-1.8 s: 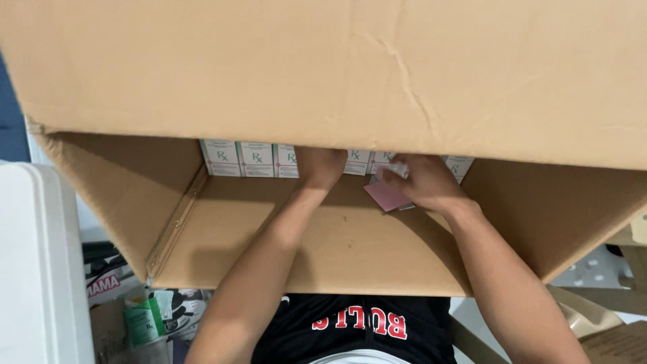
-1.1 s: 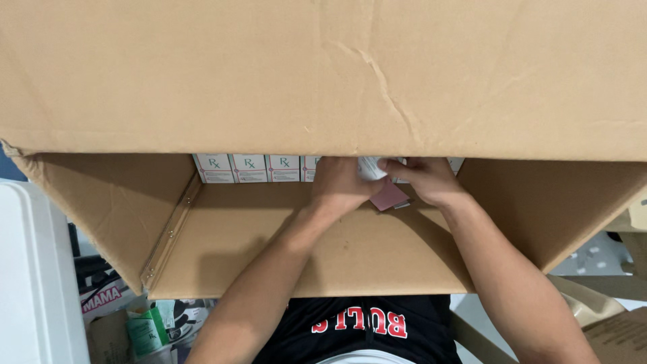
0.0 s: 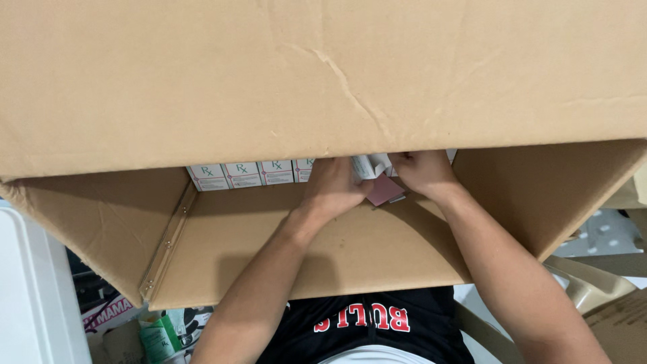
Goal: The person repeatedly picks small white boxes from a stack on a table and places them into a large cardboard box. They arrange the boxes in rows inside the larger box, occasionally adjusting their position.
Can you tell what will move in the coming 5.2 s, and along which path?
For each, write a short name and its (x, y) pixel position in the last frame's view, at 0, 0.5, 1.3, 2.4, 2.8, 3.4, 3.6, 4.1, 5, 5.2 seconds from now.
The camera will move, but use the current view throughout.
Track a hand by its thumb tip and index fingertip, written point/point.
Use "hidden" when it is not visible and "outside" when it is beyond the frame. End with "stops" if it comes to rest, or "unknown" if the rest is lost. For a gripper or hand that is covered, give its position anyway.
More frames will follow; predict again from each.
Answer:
small white Rx medicine box: (366, 164) (360, 166) (360, 165) (356, 168) (354, 165) (354, 166) (354, 167) (344, 163) (298, 220) outside
left hand: (369, 183)/(355, 144) (368, 173)/(355, 141) (373, 172)/(360, 143) (378, 170)/(363, 142) (376, 164)/(359, 135) (374, 174)/(355, 139) (372, 174)/(350, 138) (363, 167)/(338, 134) (329, 268)/(291, 210) outside
right hand: (394, 149)/(389, 135) (367, 175)/(372, 145) (387, 149)/(382, 152) (387, 156)/(381, 154) (385, 160)/(383, 143) (371, 162)/(374, 142) (375, 157)/(375, 138) (364, 168)/(367, 151) (354, 170)/(357, 129) (339, 173)/(355, 120)

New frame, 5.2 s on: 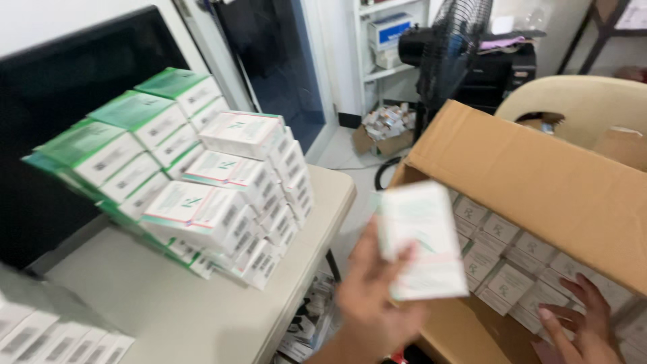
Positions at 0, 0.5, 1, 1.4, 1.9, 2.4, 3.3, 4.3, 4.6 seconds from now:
small white Rx medicine box: (422, 241) (217, 162) (225, 155) hidden hidden hidden hidden hidden hidden
small white Rx medicine box: (506, 287) (506, 287) (506, 287) (506, 287) (504, 290) (530, 305) (550, 319) (539, 315) (538, 313)
left hand: (429, 288)/(407, 241) (259, 174)/(212, 152) (261, 172)/(219, 133) (501, 298)/(504, 272) (503, 295)/(519, 275) (518, 310)/(536, 287) (548, 333)/(566, 299) (545, 325)/(545, 290) (545, 322)/(544, 288)
right hand: (542, 306)/(588, 279) (541, 298)/(585, 270) (546, 313)/(590, 279) (531, 326)/(532, 305) (549, 330)/(560, 308) (545, 331)/(560, 303) (581, 329)/(590, 315) (580, 335)/(588, 318) (580, 329)/(594, 316)

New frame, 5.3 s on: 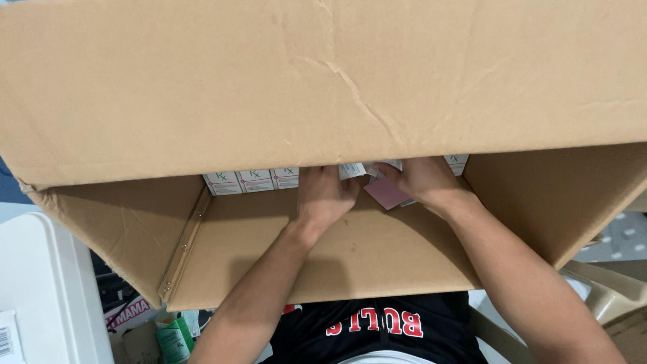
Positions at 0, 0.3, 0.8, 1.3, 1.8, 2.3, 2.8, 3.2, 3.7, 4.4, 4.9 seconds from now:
left hand: (353, 181)/(338, 150) (352, 186)/(339, 155) (354, 193)/(342, 152) (364, 197)/(348, 152) (368, 192)/(345, 149) (368, 188)/(348, 148) (373, 193)/(348, 151) (368, 187)/(350, 152) (372, 188)/(348, 150) (369, 184)/(340, 147) (353, 175)/(328, 149)
right hand: (377, 168)/(382, 137) (378, 174)/(381, 147) (375, 191)/(378, 152) (372, 198)/(376, 149) (386, 157)/(388, 135) (371, 172)/(368, 159) (365, 180)/(360, 183) (370, 170)/(368, 162) (389, 156)/(387, 145) (367, 179)/(376, 141) (353, 202)/(352, 184)

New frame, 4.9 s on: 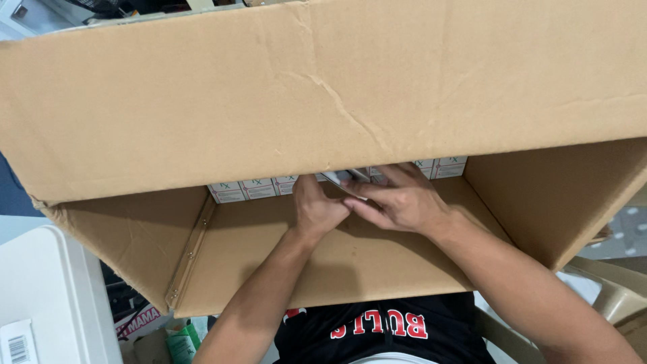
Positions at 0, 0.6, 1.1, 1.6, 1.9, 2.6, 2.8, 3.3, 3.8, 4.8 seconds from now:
small white Rx medicine box: (344, 177) (352, 183) (354, 182) (364, 179) (364, 183) (363, 195) stops
left hand: (352, 179)/(325, 155) (358, 189)/(337, 156) (367, 180)/(344, 152) (347, 171)/(336, 153) (348, 170)/(334, 159) (354, 178)/(348, 164) (354, 182)/(347, 166) (350, 178)/(344, 162) stops
right hand: (351, 205)/(350, 188) (359, 200)/(350, 177) (376, 177)/(373, 165) (389, 162)/(389, 149) (385, 159)/(387, 147) (375, 171)/(376, 151) (371, 177)/(372, 157) (368, 173)/(373, 154) (370, 169)/(376, 152) (370, 174)/(376, 146)

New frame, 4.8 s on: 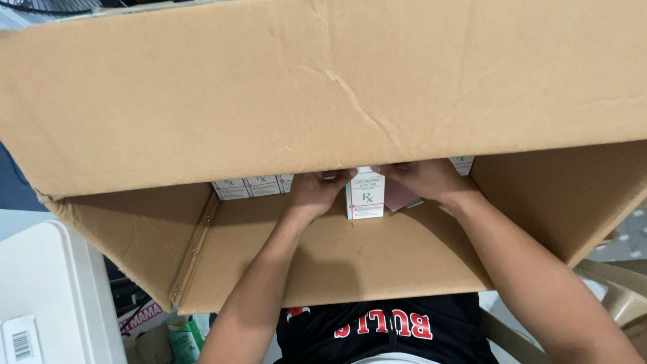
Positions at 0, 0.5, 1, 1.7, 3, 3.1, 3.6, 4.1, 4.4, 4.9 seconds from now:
small white Rx medicine box: (366, 194) (362, 193) (343, 181) hidden hidden hidden hidden hidden hidden hidden
left hand: (353, 171)/(346, 161) (358, 184)/(352, 170) (314, 164)/(290, 154) unknown
right hand: (375, 170)/(381, 140) (373, 175)/(376, 167) (350, 213)/(345, 147) (366, 179)/(366, 136) (351, 206)/(350, 165) (349, 204)/(347, 162) (346, 207)/(344, 165) (333, 221)/(319, 180) (352, 214)/(345, 183) (367, 188)/(359, 156)

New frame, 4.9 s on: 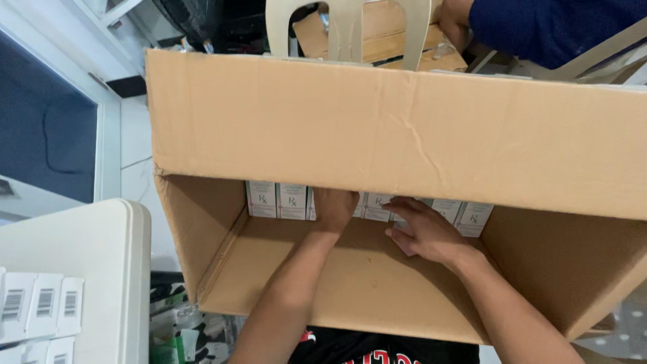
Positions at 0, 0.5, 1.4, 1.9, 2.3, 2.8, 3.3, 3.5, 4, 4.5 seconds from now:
small white Rx medicine box: (349, 204) (385, 220) (396, 226) (393, 227) (391, 227) (383, 222) (382, 222) (385, 225) stops
left hand: (353, 185)/(352, 170) (403, 227)/(392, 193) (407, 235)/(399, 200) (404, 244)/(401, 200) (399, 236)/(395, 208) (399, 225)/(394, 198) (406, 228)/(392, 196) (411, 240)/(396, 200) (411, 235)/(398, 199) (405, 237)/(393, 202)
right hand: (391, 232)/(388, 205) (406, 219)/(415, 196) (424, 213)/(422, 208) (418, 230)/(418, 220) (426, 224)/(427, 220) (413, 221)/(414, 201) (411, 222)/(416, 201) (411, 222)/(418, 198) (414, 222)/(415, 200) (419, 217)/(421, 201)

